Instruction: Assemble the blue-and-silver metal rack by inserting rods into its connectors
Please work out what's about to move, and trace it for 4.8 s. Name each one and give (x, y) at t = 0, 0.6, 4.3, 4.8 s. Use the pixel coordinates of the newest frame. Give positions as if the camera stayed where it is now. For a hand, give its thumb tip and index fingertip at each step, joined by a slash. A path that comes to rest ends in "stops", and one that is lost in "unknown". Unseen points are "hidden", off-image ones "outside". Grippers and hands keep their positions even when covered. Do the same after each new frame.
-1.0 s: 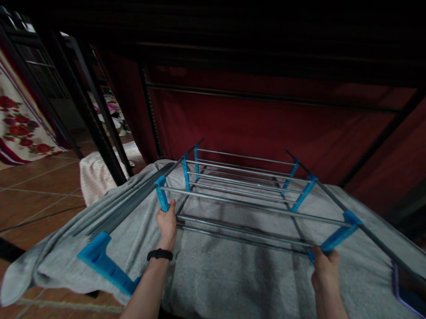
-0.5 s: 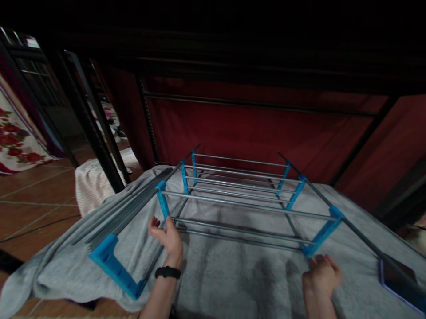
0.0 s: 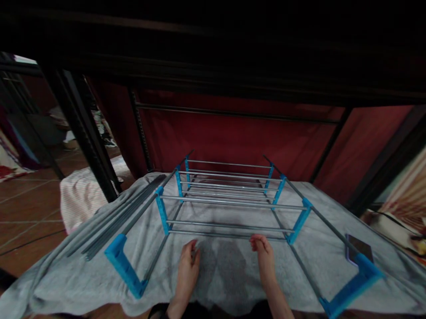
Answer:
left hand: (197, 251)/(197, 243) (203, 262)/(204, 250) unknown
right hand: (258, 241)/(254, 240) (261, 278)/(253, 269) (259, 258)/(258, 254) (281, 260)/(276, 257)

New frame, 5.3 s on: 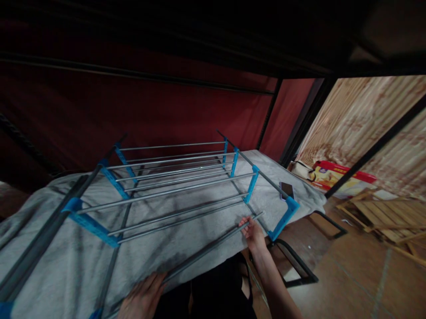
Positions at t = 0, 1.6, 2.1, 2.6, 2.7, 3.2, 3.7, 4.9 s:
silver metal rod: (200, 253) (189, 246) stops
left hand: (161, 288)/(169, 276) (192, 222)/(195, 214) (204, 217)/(208, 212) (204, 216)/(208, 213) (204, 216)/(208, 213) (205, 216)/(208, 213) (204, 220)/(205, 214) (192, 226)/(193, 224)
right hand: (248, 218)/(248, 219) (247, 207)/(246, 202) (249, 206)/(247, 200) (247, 205)/(247, 202) stops

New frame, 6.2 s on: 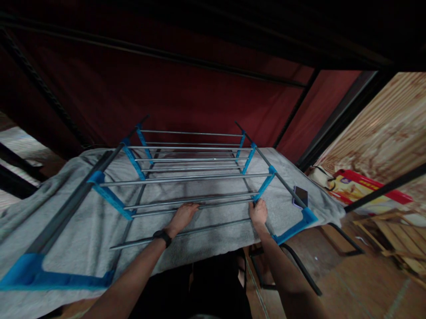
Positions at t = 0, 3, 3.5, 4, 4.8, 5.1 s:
left hand: (197, 209)/(200, 209) (134, 219)/(127, 230) unknown
right hand: (253, 203)/(256, 203) (251, 204)/(256, 204) (254, 205)/(254, 203) (255, 207)/(254, 201) (249, 227)/(246, 217) (248, 228)/(248, 217)

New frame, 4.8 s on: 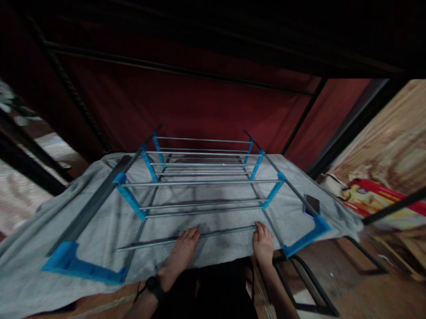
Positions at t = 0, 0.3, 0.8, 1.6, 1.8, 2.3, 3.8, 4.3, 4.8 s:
silver metal rod: (196, 236) (195, 236) (196, 235) (200, 236) (198, 236) (202, 231) (209, 235) (209, 237) (204, 234)
left hand: (191, 241)/(201, 236) (192, 245)/(204, 237) (198, 240)/(205, 235) (198, 241)/(207, 236) (197, 240)/(205, 234) (191, 236)/(195, 231) (195, 243)/(199, 237) (200, 245)/(202, 235) (189, 244)/(202, 233)
right hand: (258, 234)/(255, 224) (258, 235)/(257, 224) (257, 233)/(259, 224) (258, 224)/(258, 225) (254, 223)/(256, 225) (257, 220)/(260, 221) (258, 225)/(261, 225) (260, 226)/(261, 225) (257, 221)/(261, 225)

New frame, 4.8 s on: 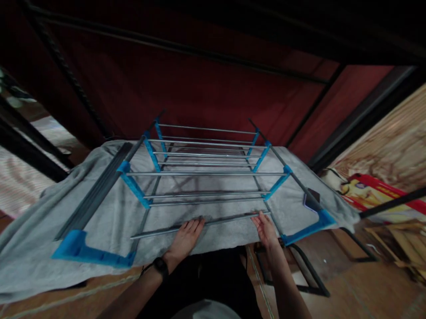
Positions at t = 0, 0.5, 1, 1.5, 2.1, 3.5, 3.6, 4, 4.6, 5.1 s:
silver metal rod: (206, 223) (205, 224) (204, 223) (201, 218) (205, 207) (206, 201) (206, 201) (207, 200) (205, 194) (208, 194)
left hand: (192, 232)/(204, 222) (197, 230)/(203, 223) (198, 229)/(203, 222) (196, 225)/(200, 217) (203, 213)/(205, 205) (205, 206)/(207, 199) (205, 206)/(207, 198) (205, 205)/(208, 197) (206, 197)/(208, 191) (202, 200)/(209, 195)
right hand: (259, 213)/(262, 216) (260, 214)/(262, 215) (262, 213)/(262, 217) (262, 214)/(262, 213) (261, 215)/(261, 214) (261, 215)/(262, 214) (261, 215)/(262, 214) (261, 215)/(262, 214) (255, 213)/(257, 214) (214, 198)/(205, 193)

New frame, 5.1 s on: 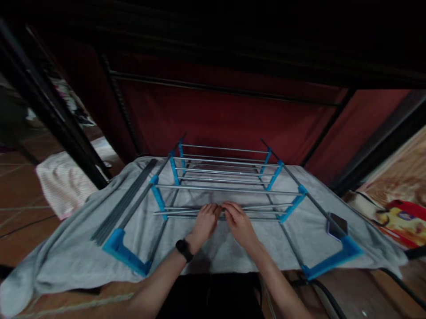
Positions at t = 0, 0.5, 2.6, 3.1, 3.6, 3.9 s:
blue-and-silver metal rack: (225, 188) (225, 188) (217, 191) stops
silver metal rod: (222, 208) (221, 209) (216, 202) stops
left hand: (215, 214)/(222, 210) (219, 216)/(226, 208) (163, 203)/(164, 201) (161, 201)/(165, 196) (159, 204)/(162, 198) (163, 204)/(163, 200)
right hand: (227, 213)/(219, 207) (171, 216)/(165, 213) (163, 205)/(162, 205) (163, 206)/(165, 202) (160, 206)/(162, 209) (163, 206)/(164, 210)

